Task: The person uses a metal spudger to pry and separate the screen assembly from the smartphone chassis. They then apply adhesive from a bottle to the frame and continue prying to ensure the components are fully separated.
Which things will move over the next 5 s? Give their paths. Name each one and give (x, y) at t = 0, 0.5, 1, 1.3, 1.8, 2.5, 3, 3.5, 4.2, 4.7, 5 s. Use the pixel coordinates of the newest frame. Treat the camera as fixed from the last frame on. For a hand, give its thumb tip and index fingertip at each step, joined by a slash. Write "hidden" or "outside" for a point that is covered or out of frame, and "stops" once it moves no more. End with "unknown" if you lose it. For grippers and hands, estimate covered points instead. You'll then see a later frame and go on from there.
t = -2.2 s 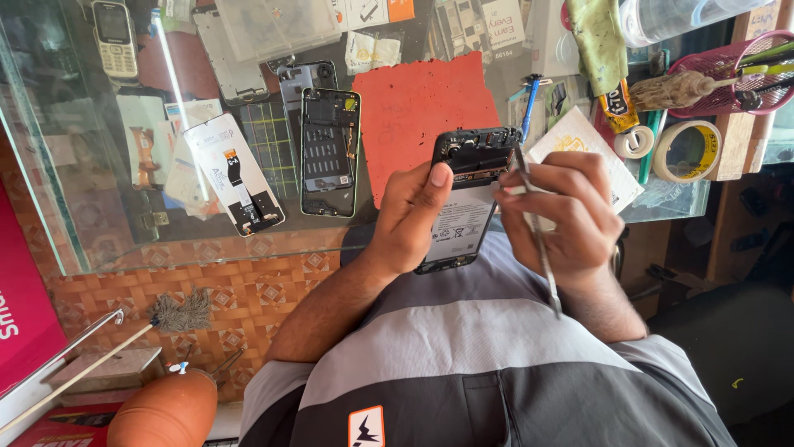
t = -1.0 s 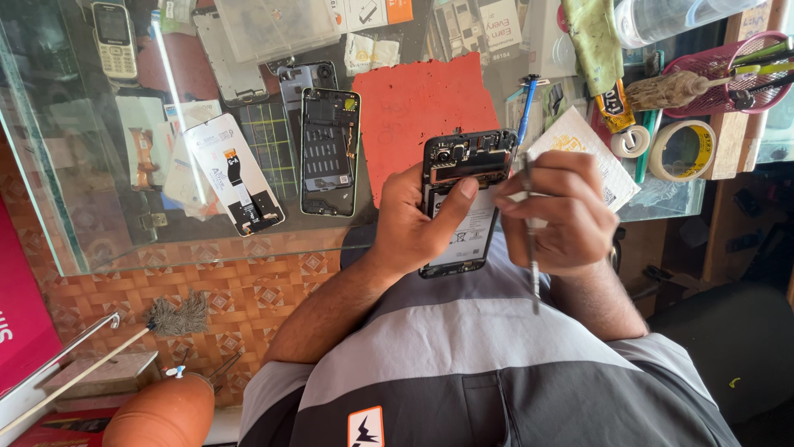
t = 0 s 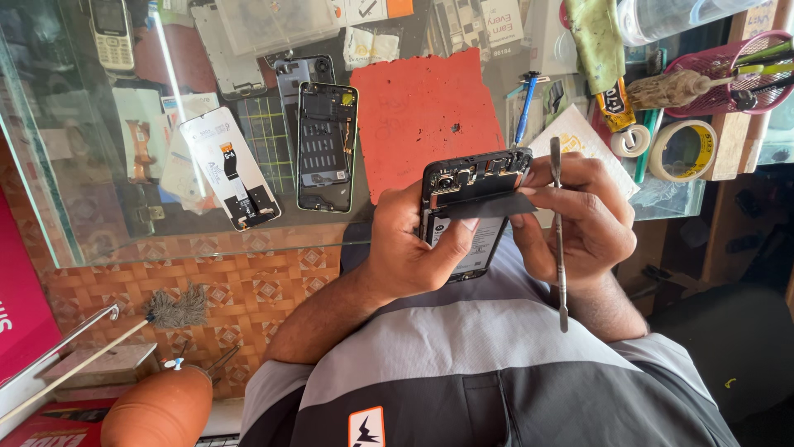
opened black smartphone with exposed battery: (471, 221) (480, 227) (500, 233) (497, 232) (499, 241) (478, 232) (461, 213) (448, 182) (451, 149) (468, 162) (467, 170)
metal spudger: (560, 233) (576, 237) (585, 231) (587, 232) (598, 241) (591, 241) (596, 197) (532, 190) (492, 124) stops
left hand: (473, 214)/(483, 199) (479, 239)/(488, 208) (500, 259)/(505, 191) (499, 257)/(496, 193) (494, 261)/(500, 201) (478, 219)/(484, 202) (447, 175)/(474, 162) (441, 155)/(459, 128) (452, 149)/(446, 110) (473, 168)/(474, 142) (445, 153)/(476, 147)
right hand: (511, 201)/(532, 188) (525, 212)/(542, 205) (543, 222)/(548, 213) (554, 239)/(548, 215) (555, 246)/(555, 224) (542, 215)/(546, 204) (569, 151)/(586, 149) (510, 147)/(520, 140) (500, 128)/(502, 95) (496, 135)/(508, 121) (504, 125)/(511, 117)

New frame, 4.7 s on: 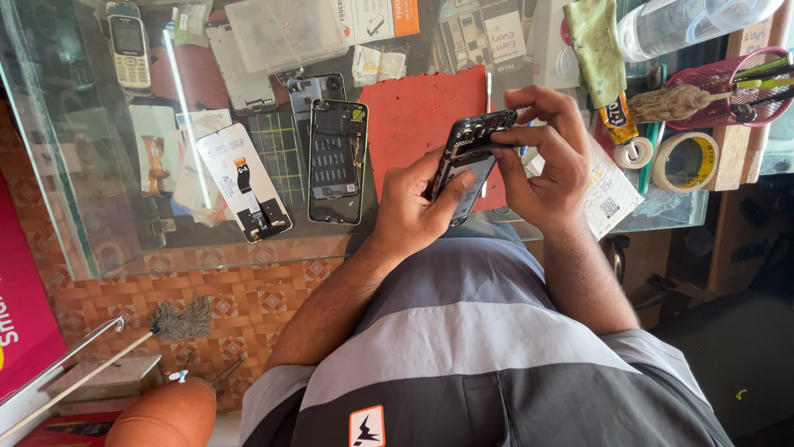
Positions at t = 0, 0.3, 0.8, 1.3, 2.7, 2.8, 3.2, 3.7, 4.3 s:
opened black smartphone with exposed battery: (465, 171) (464, 179) (473, 179) (475, 180) (422, 142) (420, 143) (423, 146) (421, 142) (412, 136)
grimy adhesive bottle with nozzle: (669, 103) (669, 103) (669, 103) (669, 103) (594, 133) (567, 145) (546, 173) (536, 185) (523, 202)
left hand: (470, 177)/(471, 153) (443, 163)/(473, 157) (434, 159)/(504, 174) (436, 157)/(504, 160) (409, 129)/(428, 108) (396, 125)/(426, 105) (385, 134)/(434, 114) (370, 127)/(429, 105) (350, 116)/(417, 88)
right hand: (491, 145)/(502, 132) (499, 136)/(505, 128) (508, 120)/(507, 98) (515, 116)/(504, 103) (561, 144)/(644, 109) (543, 155)/(603, 129) (527, 183)/(557, 142) (515, 197)/(546, 158) (511, 213)/(531, 181)

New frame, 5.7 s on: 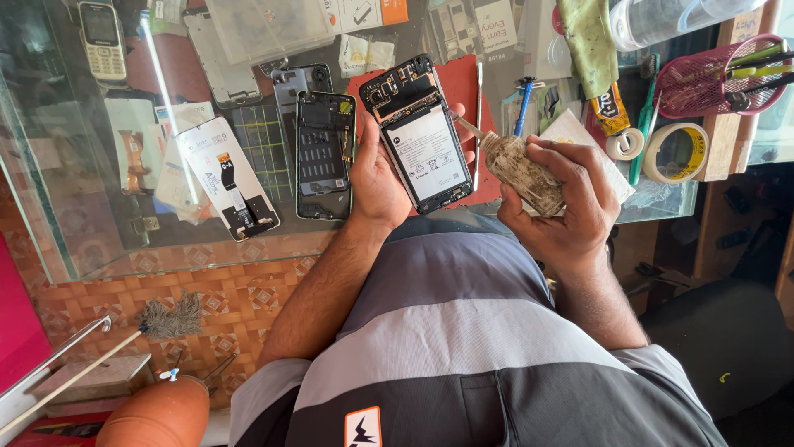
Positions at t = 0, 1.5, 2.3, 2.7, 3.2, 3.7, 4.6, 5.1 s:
opened black smartphone with exposed battery: (417, 135) (399, 120) (413, 131) (418, 134) (416, 133) (402, 124) (421, 135) (408, 131)
grimy adhesive bottle with nozzle: (524, 174) (543, 208) (530, 184) (524, 176) (522, 179) (532, 198) (587, 34) (564, 19)
left hand: (362, 111)/(431, 90) (330, 108)/(396, 71) (349, 109)/(423, 85) (356, 111)/(429, 88) (351, 112)/(427, 88) (334, 109)/(402, 75) (408, 123)/(406, 99) (436, 131)/(388, 94)
right hand: (505, 180)/(537, 149) (525, 212)/(555, 183) (505, 189)/(547, 161) (501, 181)/(542, 155) (499, 184)/(539, 158) (511, 206)/(546, 180) (569, 51)/(621, 26) (500, 109)/(517, 108)

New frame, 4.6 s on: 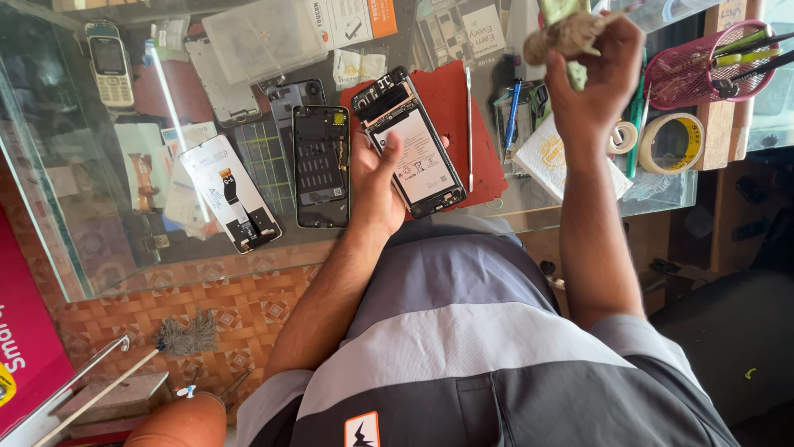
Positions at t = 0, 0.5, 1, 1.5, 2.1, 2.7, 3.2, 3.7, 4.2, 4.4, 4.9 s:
opened black smartphone with exposed battery: (408, 144) (396, 141) (396, 142) (395, 146) (388, 146) (384, 142) (383, 141) (383, 142) (382, 143) (390, 143) (393, 144)
metal spudger: (470, 129) (470, 129) (477, 127) (526, 120) (566, 206) (545, 221) (534, 224) (513, 238) (534, 227) (563, 188) (576, 230)
grimy adhesive bottle with nozzle: (568, 36) (535, 28) stops
left hand: (394, 134)/(393, 110) (423, 139)/(376, 106) (423, 140)/(378, 111) (418, 143)/(374, 113) (417, 146)/(363, 121) (414, 143)/(359, 118) (412, 144)/(358, 119) (413, 144)/(357, 121) (412, 143)/(358, 121) (410, 142)/(361, 117) (403, 143)/(361, 113)
right hand: (552, 54)/(601, 26) (487, 114)/(504, 112) (476, 131)/(492, 133) (523, 126)/(510, 124) (499, 191)/(514, 183) (487, 190)/(508, 188) (481, 188)/(501, 187) (467, 183)/(485, 197) (474, 181)/(489, 187) (498, 173)/(515, 170) (514, 196)/(525, 196)

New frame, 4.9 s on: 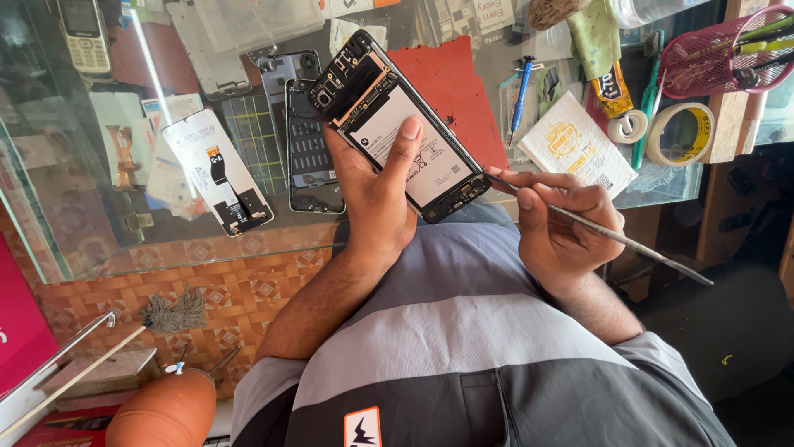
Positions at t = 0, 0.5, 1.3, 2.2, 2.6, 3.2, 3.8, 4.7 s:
metal spudger: (598, 228) (586, 238) (525, 263) (582, 214) (558, 240) (593, 157) (585, 187) (530, 246)
left hand: (411, 127)/(365, 92) (410, 134)/(360, 102) (412, 138)/(353, 105) (413, 133)/(353, 99) (413, 128)/(357, 94) (415, 130)/(372, 93) (413, 128)/(371, 96) (431, 129)/(384, 98)
right hand: (528, 188)/(539, 189) (517, 191)/(538, 194) (482, 190)/(501, 199) (499, 169)/(520, 175) (495, 178)/(513, 188) (514, 162)/(521, 161) (507, 169)/(521, 168) (470, 183)/(481, 180)

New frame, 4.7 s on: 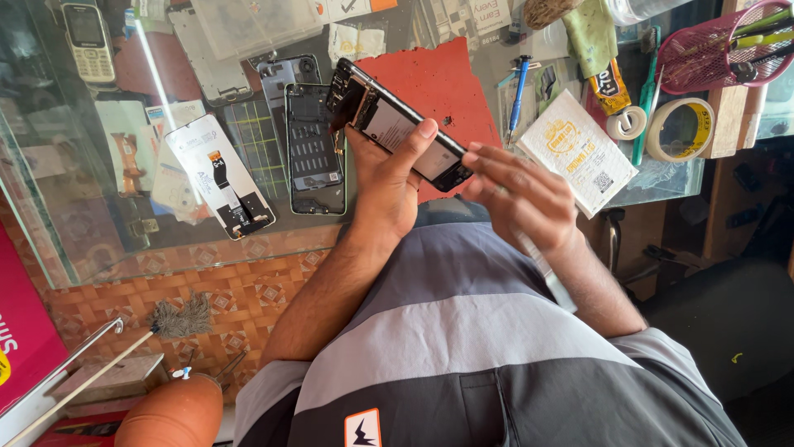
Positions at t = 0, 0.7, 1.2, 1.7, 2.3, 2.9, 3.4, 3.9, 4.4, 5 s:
opened black smartphone with exposed battery: (401, 128) (394, 126) (394, 129) (395, 128) (401, 129) (393, 125) (392, 129) (385, 122) stops
metal spudger: (527, 243) (535, 242) (578, 208) (581, 202) (601, 157) (532, 247) (514, 259) (584, 219) (564, 227) (520, 243)
left hand: (428, 129)/(381, 100) (439, 136)/(380, 112) (438, 137)/(379, 112) (439, 138)/(381, 112) (444, 143)/(388, 109) (437, 132)/(379, 106) (443, 138)/(384, 115) (428, 129)/(364, 101) (433, 131)/(368, 105) (440, 134)/(379, 113)
right hand: (466, 182)/(477, 179) (476, 176)/(495, 179) (501, 161)/(511, 163) (500, 161)/(512, 161) (508, 160)/(519, 154) (480, 179)/(499, 182) (483, 195)/(494, 192) (511, 173)/(525, 172) (491, 171)/(507, 170) (474, 169)/(491, 174)

